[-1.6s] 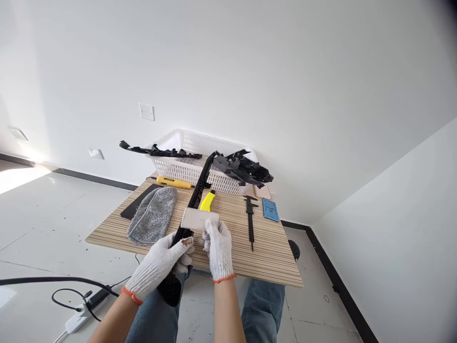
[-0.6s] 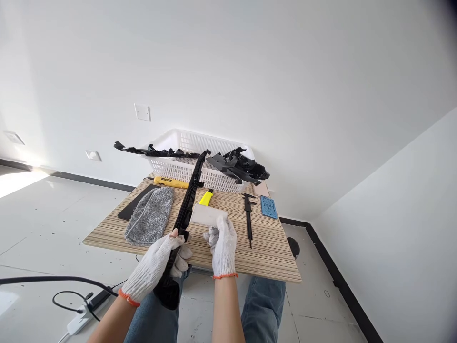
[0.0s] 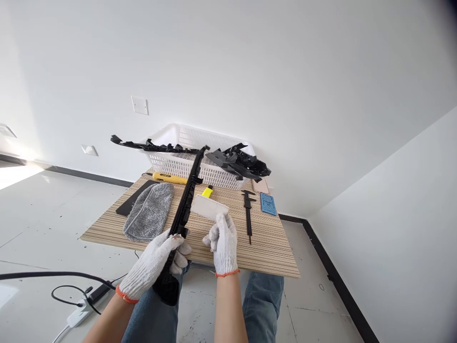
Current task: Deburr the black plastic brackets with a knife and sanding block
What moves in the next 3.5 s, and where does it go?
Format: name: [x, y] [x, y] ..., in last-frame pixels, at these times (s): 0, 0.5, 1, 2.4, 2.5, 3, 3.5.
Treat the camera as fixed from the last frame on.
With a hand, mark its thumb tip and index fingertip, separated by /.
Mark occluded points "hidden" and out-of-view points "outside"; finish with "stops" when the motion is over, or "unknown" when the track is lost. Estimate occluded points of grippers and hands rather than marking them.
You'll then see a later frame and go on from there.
long black plastic bracket: [181, 215] [180, 216] [180, 217] hidden hidden hidden [178, 204]
gray and white sanding block: [209, 209] [195, 230] [199, 220] hidden hidden hidden [181, 217]
left hand: [190, 238]/[181, 241] [195, 245]/[183, 248] [192, 242]/[183, 250] unknown
right hand: [219, 212]/[215, 216] [205, 220]/[210, 225] [205, 217]/[216, 201] unknown

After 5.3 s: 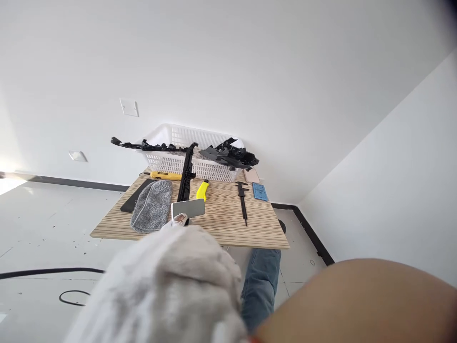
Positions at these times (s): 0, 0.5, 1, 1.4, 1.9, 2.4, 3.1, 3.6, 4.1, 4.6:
long black plastic bracket: hidden hidden [181, 198] [180, 199] [183, 209] [184, 232] [181, 236] stops
gray and white sanding block: hidden hidden [184, 210] [187, 208] [201, 197] [194, 206] [193, 204] [193, 202] [188, 206] [186, 206]

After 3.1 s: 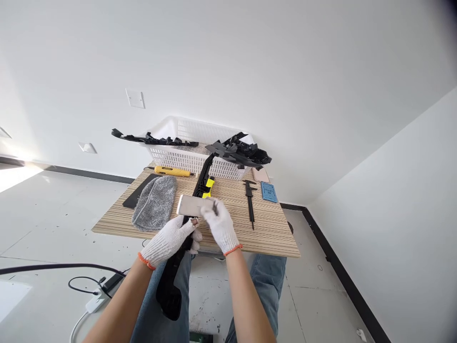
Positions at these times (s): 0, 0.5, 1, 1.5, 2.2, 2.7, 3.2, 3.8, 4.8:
gray and white sanding block: [199, 203] [198, 201] [194, 205] [192, 205] [202, 200] [206, 197] [201, 202] [212, 198] [210, 199]

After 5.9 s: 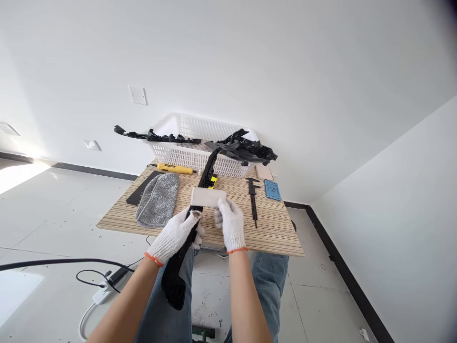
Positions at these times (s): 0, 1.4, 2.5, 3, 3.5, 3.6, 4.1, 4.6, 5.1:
gray and white sanding block: [208, 198] [199, 205] [205, 202] [203, 202] [200, 200] [206, 197] [212, 196] [195, 199] [194, 200]
left hand: [202, 210]/[198, 220] [208, 216]/[200, 219] [209, 217]/[201, 220] [206, 215]/[200, 218] [206, 216]/[199, 221] [205, 215]/[199, 222] [204, 215]/[197, 221] stops
right hand: [217, 199]/[218, 206] [212, 197]/[213, 197] [214, 198]/[215, 194] [213, 199]/[214, 194] [211, 200]/[213, 195] [215, 199]/[216, 196] [219, 199]/[218, 203] [208, 201]/[206, 208] [208, 199]/[207, 206]

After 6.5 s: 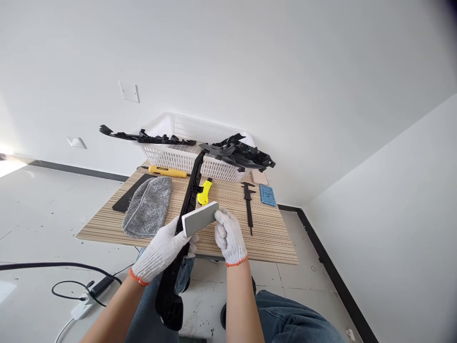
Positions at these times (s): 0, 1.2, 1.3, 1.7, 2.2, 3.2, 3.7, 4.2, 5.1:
long black plastic bracket: [179, 237] [181, 238] [181, 238] [178, 241] [179, 239] [178, 240] [177, 241] [179, 245] [170, 274]
gray and white sanding block: [201, 219] [201, 206] [192, 210] [208, 207] [204, 207] [191, 228] [221, 213] [216, 203] [203, 213]
right hand: [214, 211]/[213, 213] [207, 207]/[208, 199] [204, 207]/[203, 207] [215, 203]/[214, 211] [210, 204]/[211, 211] [202, 221]/[207, 216] [230, 209]/[230, 208] [218, 211]/[221, 217] [207, 207]/[206, 208]

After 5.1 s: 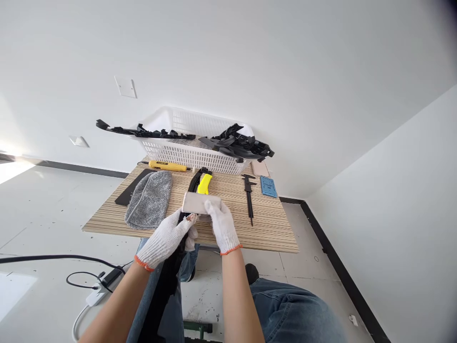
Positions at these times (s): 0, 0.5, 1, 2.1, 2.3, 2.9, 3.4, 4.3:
gray and white sanding block: [201, 204] [194, 203] [194, 202] [208, 197] [204, 199] [216, 207] [205, 219] [207, 202]
left hand: [199, 216]/[193, 224] [199, 217]/[192, 227] [201, 216]/[194, 225] [194, 219]/[192, 215] [193, 221]/[192, 218] [194, 221]/[195, 217] [197, 224]/[196, 214] [194, 221]/[192, 218]
right hand: [206, 198]/[205, 200] [205, 197]/[203, 199] [211, 193]/[207, 199] [211, 198]/[205, 205] [213, 200]/[206, 208] [226, 202]/[219, 196] [219, 196]/[213, 197] [220, 204]/[215, 204]

